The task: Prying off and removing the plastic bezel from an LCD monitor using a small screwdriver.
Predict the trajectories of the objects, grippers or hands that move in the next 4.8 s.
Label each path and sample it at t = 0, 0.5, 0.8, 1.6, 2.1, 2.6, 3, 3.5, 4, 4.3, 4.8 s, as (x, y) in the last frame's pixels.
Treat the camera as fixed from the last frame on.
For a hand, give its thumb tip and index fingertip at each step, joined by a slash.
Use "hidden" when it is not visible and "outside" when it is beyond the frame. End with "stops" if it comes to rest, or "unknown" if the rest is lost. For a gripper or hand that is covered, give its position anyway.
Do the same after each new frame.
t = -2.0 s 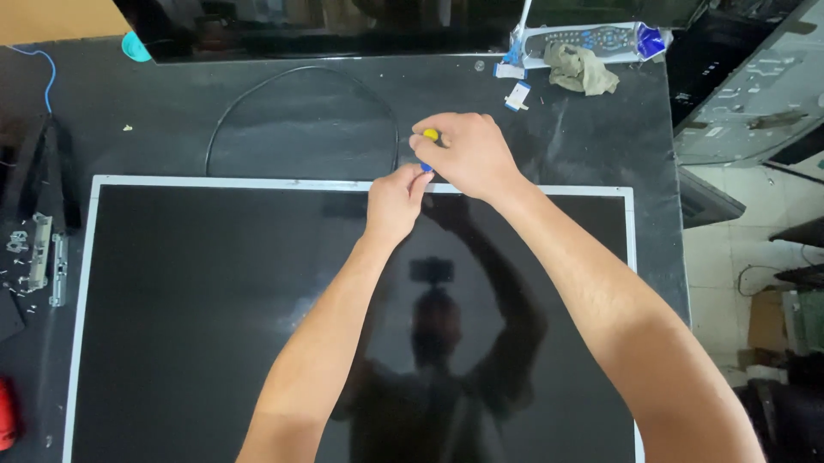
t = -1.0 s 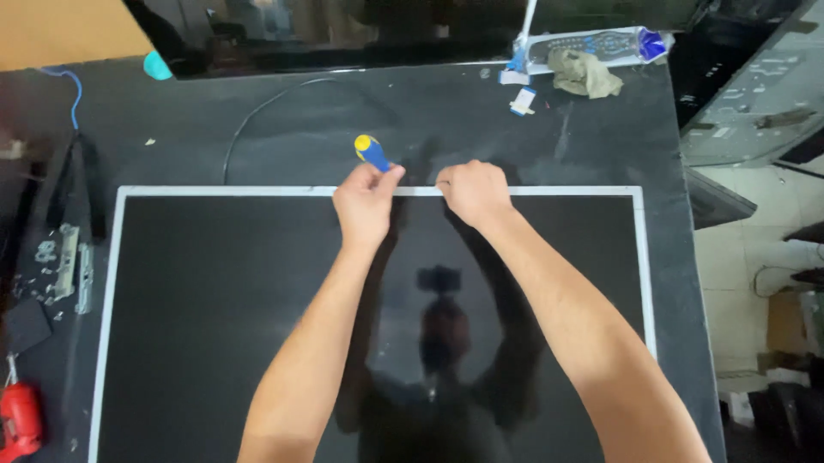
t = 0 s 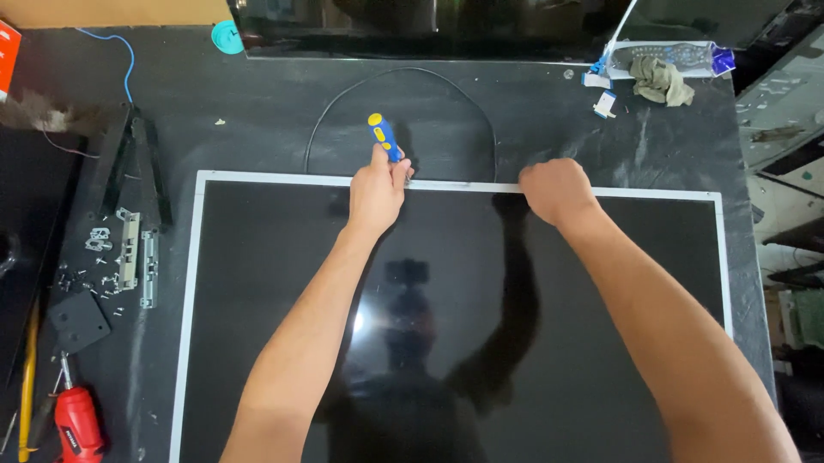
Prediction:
blue and yellow screwdriver: (389, 144) (411, 160) (411, 165) (408, 164) (405, 154) (414, 145) (416, 144) (403, 144) (404, 143) (389, 152) (347, 152)
left hand: (408, 162)/(398, 160) (414, 173)/(407, 171) (412, 177)/(395, 183) (413, 175)/(402, 185) (411, 174)/(398, 185) (411, 174)/(410, 178) (421, 176)/(408, 149) (410, 170)/(403, 176) (426, 171)/(406, 153) (417, 169)/(400, 177) (382, 163)/(370, 167)
right hand: (540, 183)/(548, 200) (540, 182)/(548, 197) (398, 146)/(455, 171) (406, 136)/(441, 164) (398, 167)/(417, 155) (415, 154)/(419, 136) (397, 142)/(404, 137) (392, 140)/(392, 132) (390, 136)/(389, 127) (407, 111)/(403, 109) (412, 174)/(420, 189)

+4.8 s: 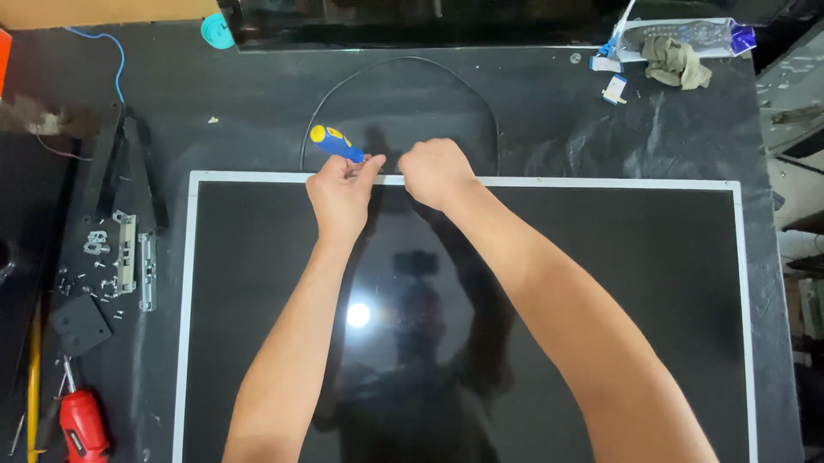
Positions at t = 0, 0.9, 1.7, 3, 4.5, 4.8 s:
blue and yellow screwdriver: (344, 149) (312, 161) (319, 168) (330, 167) (342, 169) (379, 145)
left hand: (381, 160)/(369, 164) (349, 167)/(336, 173) (349, 175)/(336, 180) (359, 176)/(348, 178) (372, 175)/(367, 182) (402, 161)/(396, 160)
right hand: (414, 170)/(422, 185) (413, 176)/(420, 187) (413, 174)/(408, 195) (408, 171)/(413, 190) (413, 172)/(421, 182) (423, 148)/(416, 142)

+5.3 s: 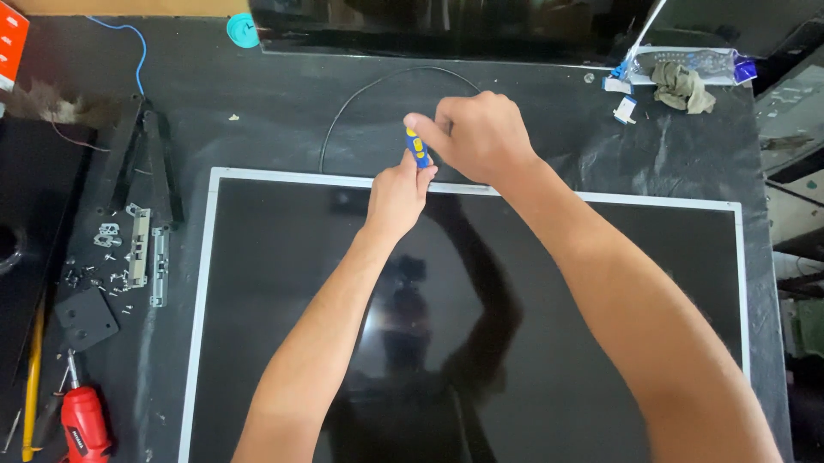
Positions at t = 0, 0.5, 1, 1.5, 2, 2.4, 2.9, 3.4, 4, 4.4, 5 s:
blue and yellow screwdriver: (420, 152) (429, 151) (437, 138) (411, 125) (415, 137) (431, 152) (434, 149) (434, 151) (425, 151) (429, 143) (409, 153)
right hand: (419, 118)/(452, 139) (430, 156)/(421, 138) (460, 120)/(462, 120) (503, 187)/(505, 183) (509, 145)/(504, 145) (421, 119)/(474, 145) (434, 158)/(427, 132) (419, 137)/(418, 136) (414, 138)/(404, 130) (416, 138)/(408, 133) (446, 139)/(441, 132)

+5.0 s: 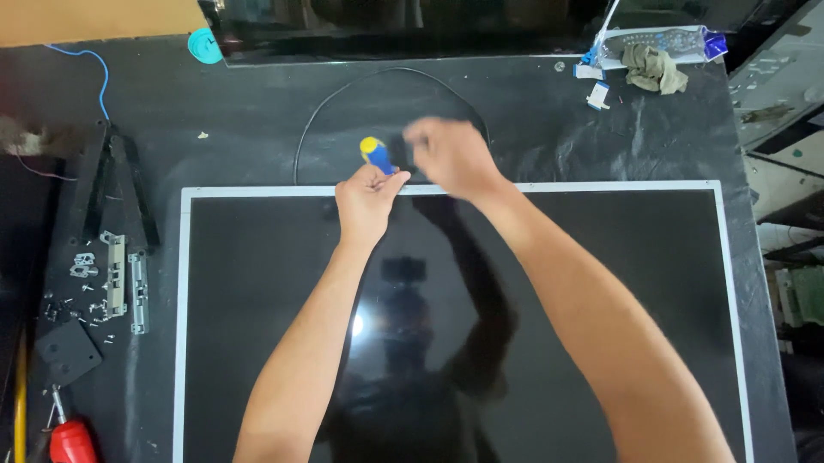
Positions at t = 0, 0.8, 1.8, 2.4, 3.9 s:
blue and yellow screwdriver: (381, 158) (419, 144) (556, 158) (568, 156) (489, 162)
left hand: (405, 175)/(394, 182) (455, 159)/(448, 156) (552, 176)/(534, 176) (564, 176)/(540, 179) (519, 179)/(516, 175)
right hand: (415, 142)/(410, 135) (520, 115)/(524, 125) (569, 128)/(606, 151) (582, 146)/(572, 137) (544, 185)/(548, 194)

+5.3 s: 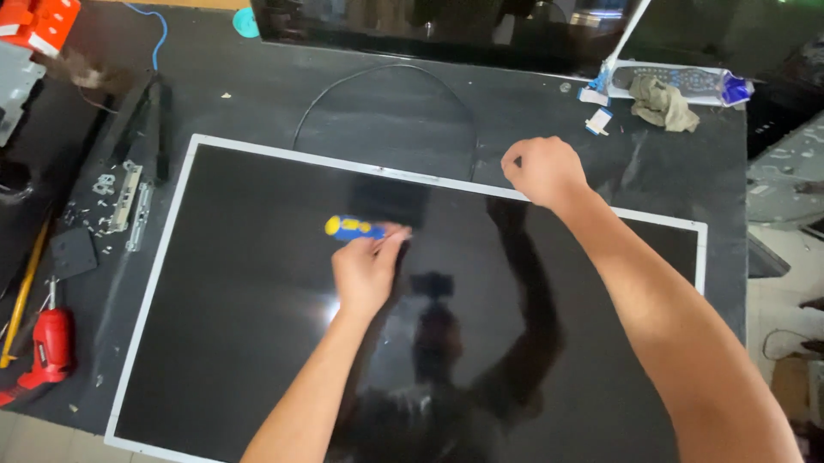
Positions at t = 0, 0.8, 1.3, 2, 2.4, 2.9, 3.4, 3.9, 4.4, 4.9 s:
blue and yellow screwdriver: (364, 230) (502, 148) (521, 141) (511, 152) (515, 153) (482, 144) (323, 148) (151, 95) (134, 93) (159, 104)
left hand: (405, 231)/(400, 232) (510, 174)/(499, 166) (512, 180)/(508, 171) (531, 170)/(503, 176) (529, 183)/(512, 161) (505, 166)/(488, 172) (367, 158)/(355, 161) (180, 111)/(175, 112) (179, 117)/(175, 113) (186, 120)/(181, 117)
right hand: (510, 163)/(511, 168) (511, 125)/(550, 161) (516, 141)/(534, 139) (512, 142)/(510, 130) (511, 136)/(507, 128) (533, 140)/(526, 145) (410, 171)/(411, 174) (196, 78)/(216, 117) (84, 57)/(140, 88) (111, 65)/(156, 86)

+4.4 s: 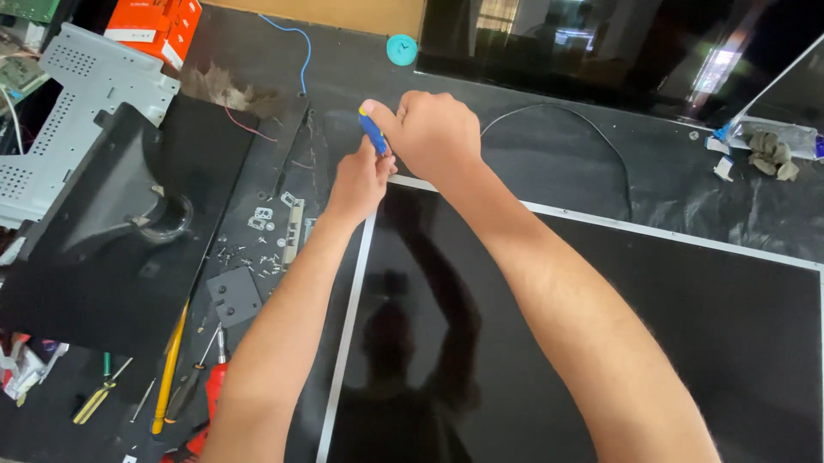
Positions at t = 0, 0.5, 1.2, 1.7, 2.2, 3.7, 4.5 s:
blue and yellow screwdriver: (376, 136) (384, 145) (385, 144) (386, 124) (382, 132) (377, 124) (290, 276)
left hand: (393, 158)/(386, 153) (394, 160)/(384, 156) (399, 164)/(382, 164) (397, 158)/(391, 162) (397, 160)/(380, 167) (398, 161)/(383, 155) (333, 272)/(333, 272)
right hand: (371, 105)/(414, 137) (365, 108)/(405, 132) (366, 120)/(393, 122) (368, 120)/(381, 130) (368, 116)/(375, 123) (364, 117)/(360, 118) (402, 173)/(410, 188)

